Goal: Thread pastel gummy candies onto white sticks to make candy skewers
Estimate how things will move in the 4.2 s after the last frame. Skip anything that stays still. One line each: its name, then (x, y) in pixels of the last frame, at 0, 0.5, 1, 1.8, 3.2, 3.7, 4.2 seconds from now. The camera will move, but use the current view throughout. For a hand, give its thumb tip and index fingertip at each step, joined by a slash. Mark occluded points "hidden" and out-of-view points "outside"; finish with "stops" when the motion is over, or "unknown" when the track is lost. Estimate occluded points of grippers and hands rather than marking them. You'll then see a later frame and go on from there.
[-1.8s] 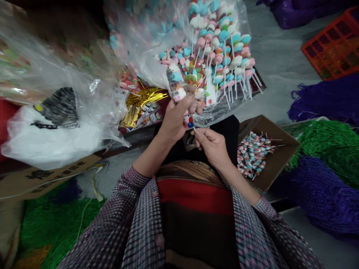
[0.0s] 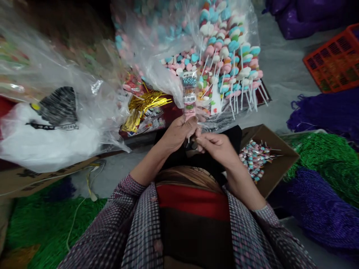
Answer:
wrapped pastel candy skewer: (190, 99) (207, 113) (199, 101) (115, 91) (152, 89) (162, 94) (160, 93)
left hand: (201, 114)/(202, 123) (205, 127)/(202, 130) (189, 120)/(187, 129) (122, 101)/(134, 111) (151, 104)/(155, 118) (158, 106)/(154, 124) (160, 105)/(164, 117)
right hand: (198, 135)/(198, 142) (198, 107)/(199, 106) (188, 102)/(187, 98) (162, 101)/(164, 105) (155, 111)/(157, 114) (152, 111)/(162, 115) (158, 106)/(166, 115)

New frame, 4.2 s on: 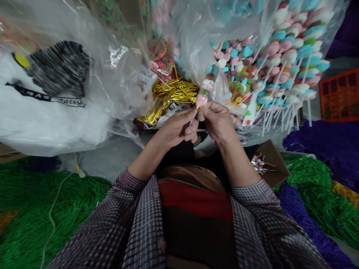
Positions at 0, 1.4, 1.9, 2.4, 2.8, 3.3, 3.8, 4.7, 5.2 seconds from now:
wrapped pastel candy skewer: (206, 88) (207, 121) (202, 134) (228, 153) (282, 172) hidden hidden hidden hidden
gold twist tie: (198, 109) hidden (206, 102) (234, 131) hidden hidden hidden hidden hidden
clear printed candy wrapper: hidden hidden hidden hidden hidden hidden hidden (184, 116) (208, 120)
right hand: (199, 105)/(198, 116) (211, 94)/(204, 101) (212, 105)/(202, 107) (239, 125)/(233, 130) (298, 161)/(292, 159) (302, 154)/(307, 153) (255, 139)/(251, 134) (223, 134)/(215, 130) (218, 112)/(211, 117)

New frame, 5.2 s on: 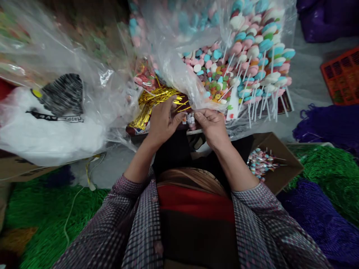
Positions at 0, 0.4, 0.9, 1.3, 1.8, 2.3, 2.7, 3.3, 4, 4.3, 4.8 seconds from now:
clear printed candy wrapper: (189, 120) (190, 119) (194, 117) (196, 123) (201, 146) (202, 144) (210, 134) (207, 129) (189, 109) (188, 106) (181, 105)
pastel candy skewer: hidden hidden hidden hidden hidden hidden hidden hidden (241, 9) (237, 11) (269, 1)
left hand: (187, 115)/(181, 107) (184, 110)/(172, 123) (178, 110)/(184, 98) (189, 110)/(191, 108) (208, 128)/(208, 112) unknown
right hand: (192, 111)/(192, 116) (202, 108)/(206, 125) (204, 115)/(205, 115) (202, 128)/(203, 129) (206, 137)/(204, 135) (206, 133)/(208, 134) (217, 132)/(215, 134) (218, 126)/(214, 133) (232, 41)/(230, 43) (230, 42)/(230, 41) (256, 46)/(251, 64)

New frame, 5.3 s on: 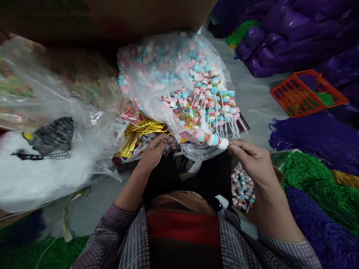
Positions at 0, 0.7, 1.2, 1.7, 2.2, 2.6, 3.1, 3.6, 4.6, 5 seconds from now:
clear printed candy wrapper: (176, 140) (178, 145) (183, 151) (183, 154) (177, 138) (179, 134) (181, 135) (171, 138) (178, 132) (174, 137)
pastel candy skewer: (212, 140) (212, 147) (211, 150) (205, 156) (201, 148) (197, 153) (198, 152) (189, 153) (190, 151) (189, 153)
left hand: (167, 140)/(170, 140) (169, 144)/(174, 146) (179, 149)/(180, 152) (178, 149)/(184, 147) (180, 151)/(182, 146) (191, 144)/(191, 144) (199, 152)/(194, 152) (179, 130)/(185, 136) (186, 137)/(188, 135) (182, 129)/(186, 140)
right hand: (228, 145)/(224, 145) (230, 152)/(227, 151) (230, 153)/(228, 154) (221, 160)/(218, 161) (213, 161)/(210, 160) (211, 165)/(206, 165) (204, 166)/(201, 163) (203, 165)/(199, 164) (196, 164)/(196, 163) (200, 166)/(195, 169)

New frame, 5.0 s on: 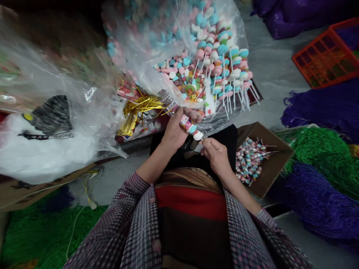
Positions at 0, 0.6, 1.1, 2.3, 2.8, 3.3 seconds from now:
clear printed candy wrapper: (174, 110) (176, 108) (177, 110) (185, 110) (181, 114) (179, 112)
left hand: (182, 101)/(188, 113) (190, 106)/(193, 114) (172, 95)/(177, 94) (200, 118)/(198, 118) (185, 105)/(187, 102) (184, 106)/(188, 110)
right hand: (203, 140)/(198, 145) (202, 140)/(199, 137) (204, 140)/(201, 139) (203, 140)/(199, 144) (201, 142)/(199, 140) (203, 141)/(199, 147)

